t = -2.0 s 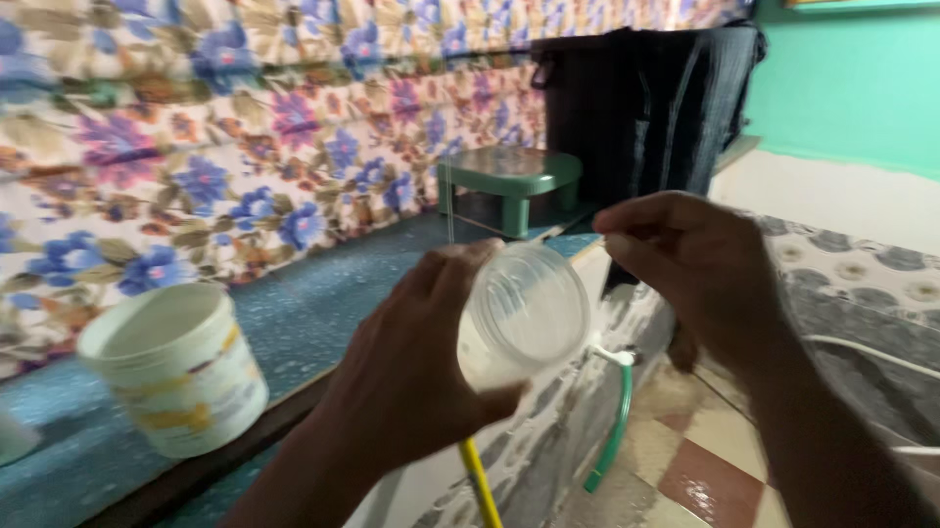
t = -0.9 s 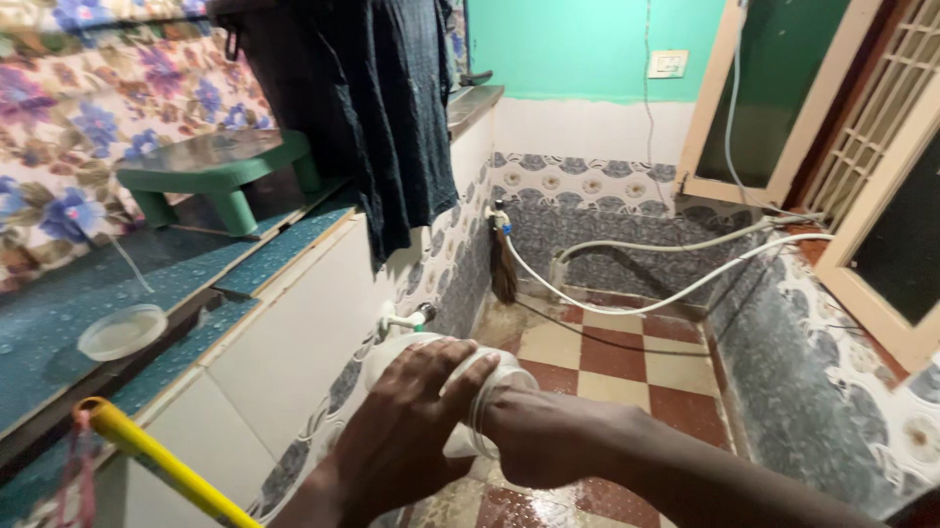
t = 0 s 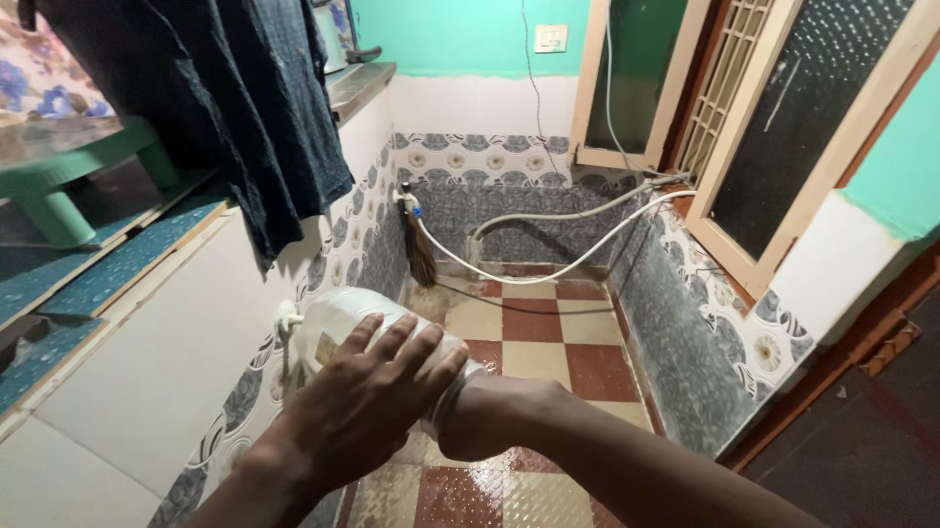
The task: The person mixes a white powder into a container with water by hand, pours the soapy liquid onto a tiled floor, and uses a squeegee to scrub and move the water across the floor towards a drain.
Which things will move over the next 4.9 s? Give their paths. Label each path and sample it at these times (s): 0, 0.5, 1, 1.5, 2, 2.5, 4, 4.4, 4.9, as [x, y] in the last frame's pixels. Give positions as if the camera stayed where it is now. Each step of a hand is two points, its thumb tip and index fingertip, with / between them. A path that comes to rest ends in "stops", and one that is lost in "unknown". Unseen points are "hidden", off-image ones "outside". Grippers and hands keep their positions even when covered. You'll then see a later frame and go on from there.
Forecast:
clear plastic powder jar: [379, 356] [373, 386] [366, 396] [372, 389] [370, 388] [358, 396] [335, 407] [322, 406] [317, 407]
left hand: [417, 400]/[453, 341] [402, 463]/[447, 362] [399, 457]/[438, 380] [395, 431]/[439, 379] [389, 425]/[435, 379] [375, 455]/[423, 381] [354, 463]/[384, 374] [343, 459]/[374, 369] [354, 466]/[360, 361]
right hand: [461, 427]/[444, 430] [456, 444]/[455, 446] [430, 462]/[427, 463] [442, 464]/[435, 462] [431, 467]/[446, 466] [420, 461]/[424, 458] [413, 453]/[394, 447] [397, 447]/[355, 458] [359, 442]/[368, 447]

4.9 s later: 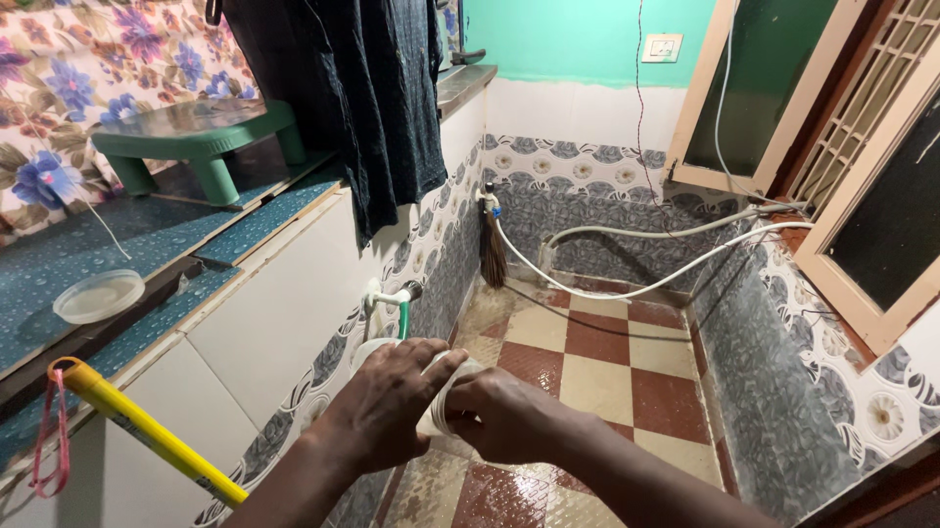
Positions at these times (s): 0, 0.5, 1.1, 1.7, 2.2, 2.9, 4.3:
clear plastic powder jar: [419, 384] [419, 382] [420, 365] [410, 364] [343, 312] outside outside
small pale plastic spoon: hidden hidden hidden [458, 353] [390, 278] outside hidden
left hand: [445, 448]/[462, 349] [443, 436]/[465, 338] [429, 413]/[467, 328] [417, 414]/[415, 317] [358, 367]/[304, 276] outside outside
right hand: [452, 426]/[460, 432] [448, 404]/[451, 409] [457, 384]/[455, 393] [502, 334]/[495, 346] [438, 258]/[437, 268] outside/[4, 110] outside

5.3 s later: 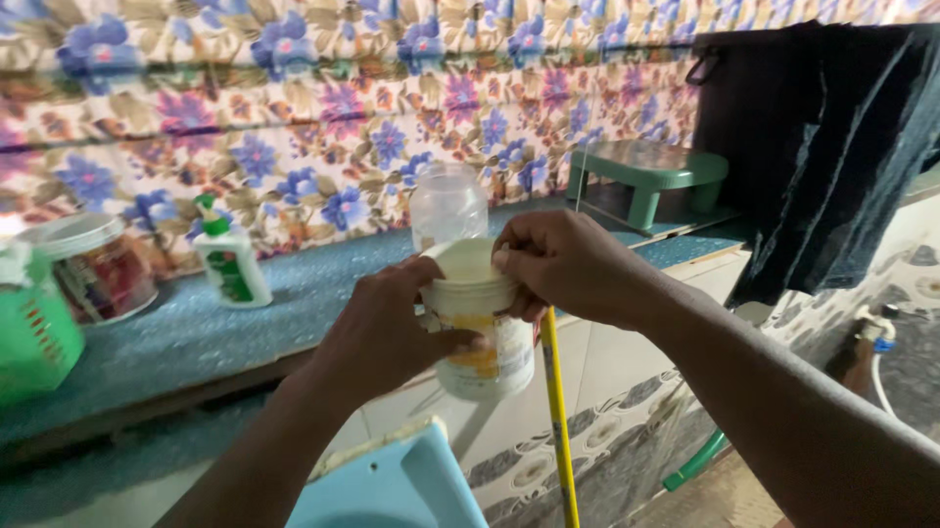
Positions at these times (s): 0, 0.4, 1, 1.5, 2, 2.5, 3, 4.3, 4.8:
white tub with yellow label: [479, 323] [344, 368] [366, 405] outside outside outside outside outside outside
left hand: [477, 349]/[448, 286] [324, 406]/[277, 355] [308, 449]/[284, 382] outside outside outside outside outside outside
right hand: [500, 257]/[504, 272] [466, 158]/[459, 166] [438, 179]/[458, 203] outside outside outside outside outside outside

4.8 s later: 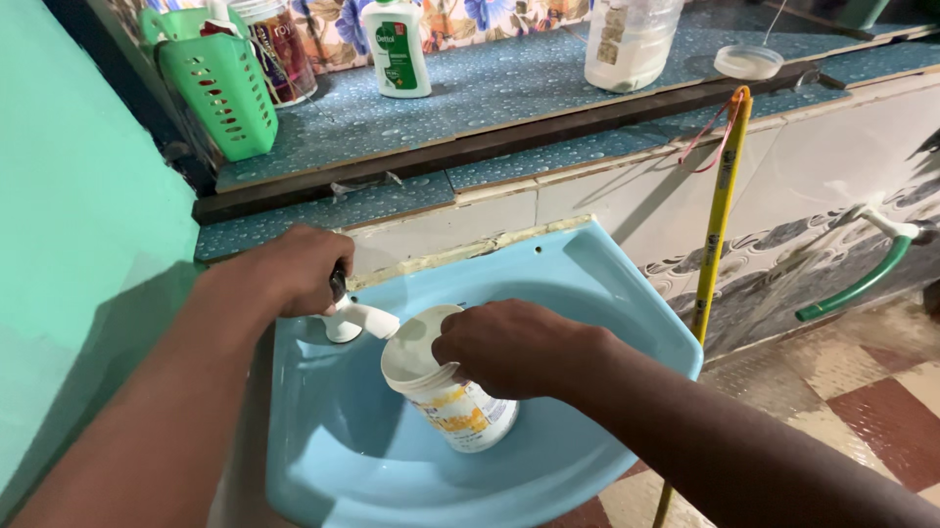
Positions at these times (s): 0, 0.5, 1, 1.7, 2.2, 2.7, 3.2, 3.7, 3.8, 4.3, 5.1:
white tub with yellow label: [451, 384] [448, 383] [491, 368] outside outside outside outside outside outside outside outside
left hand: [334, 305]/[336, 275] [359, 260]/[320, 259] [345, 296]/[345, 225] [888, 451]/[874, 398] outside outside outside outside outside outside outside
right hand: [465, 383]/[457, 375] [463, 379]/[458, 369] [522, 362]/[504, 353] outside outside outside/[937, 505] outside outside outside outside outside

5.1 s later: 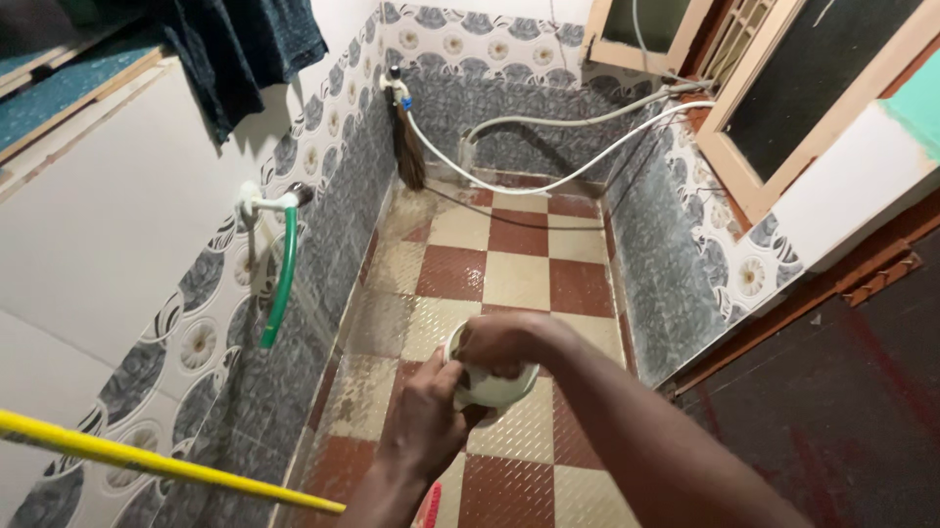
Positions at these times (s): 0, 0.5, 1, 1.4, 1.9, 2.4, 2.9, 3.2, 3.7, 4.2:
white tub with yellow label: [492, 367] [488, 361] [489, 343] [497, 339] [496, 334] [499, 344] [496, 351] [503, 351] [493, 345] [493, 344]
left hand: [471, 407]/[465, 376] [467, 410]/[462, 367] [469, 390]/[464, 355] [475, 379]/[471, 351] [478, 375]/[476, 342] [488, 376]/[480, 350] [482, 388]/[474, 362] [488, 396]/[477, 366] [479, 390]/[473, 360] [480, 374]/[473, 349]
right hand: [469, 369]/[474, 376] [463, 380]/[466, 386] [472, 399]/[474, 386] [478, 392]/[474, 379] [480, 388]/[472, 377] [501, 356]/[481, 346] [496, 388]/[477, 382] [489, 394]/[471, 386] [484, 391]/[467, 381] [482, 385]/[464, 373]

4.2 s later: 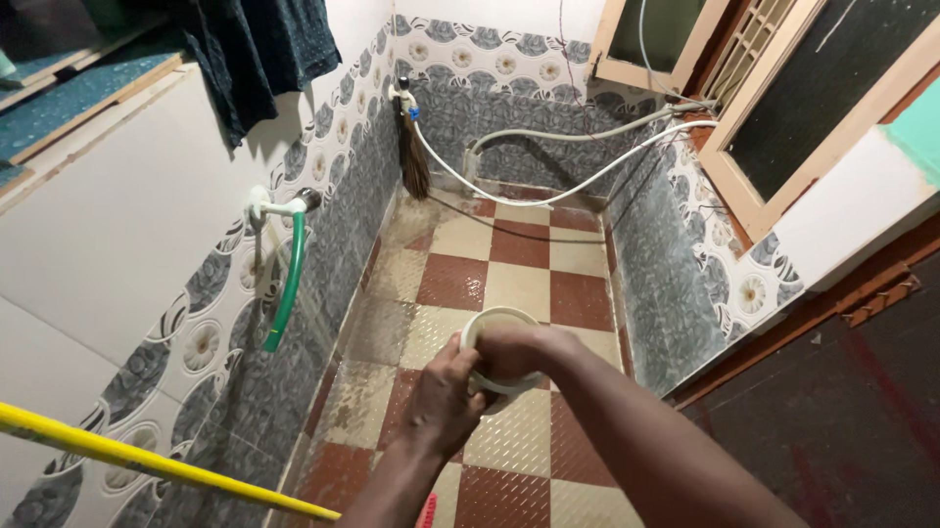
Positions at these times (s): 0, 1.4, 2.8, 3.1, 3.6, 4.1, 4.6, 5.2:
white tub with yellow label: [502, 353] [515, 348] [492, 340] [488, 336] [486, 338] [395, 314] [40, 266] outside
left hand: [488, 383]/[482, 357] [496, 384]/[490, 351] [473, 380]/[467, 353] [467, 381]/[461, 350] [466, 373]/[463, 354] [369, 364]/[354, 327] outside outside
right hand: [490, 394]/[472, 381] [493, 390]/[479, 379] [466, 385]/[460, 377] [475, 382]/[463, 374] [521, 215]/[519, 208] [425, 339]/[411, 325] [66, 272]/[73, 260] outside

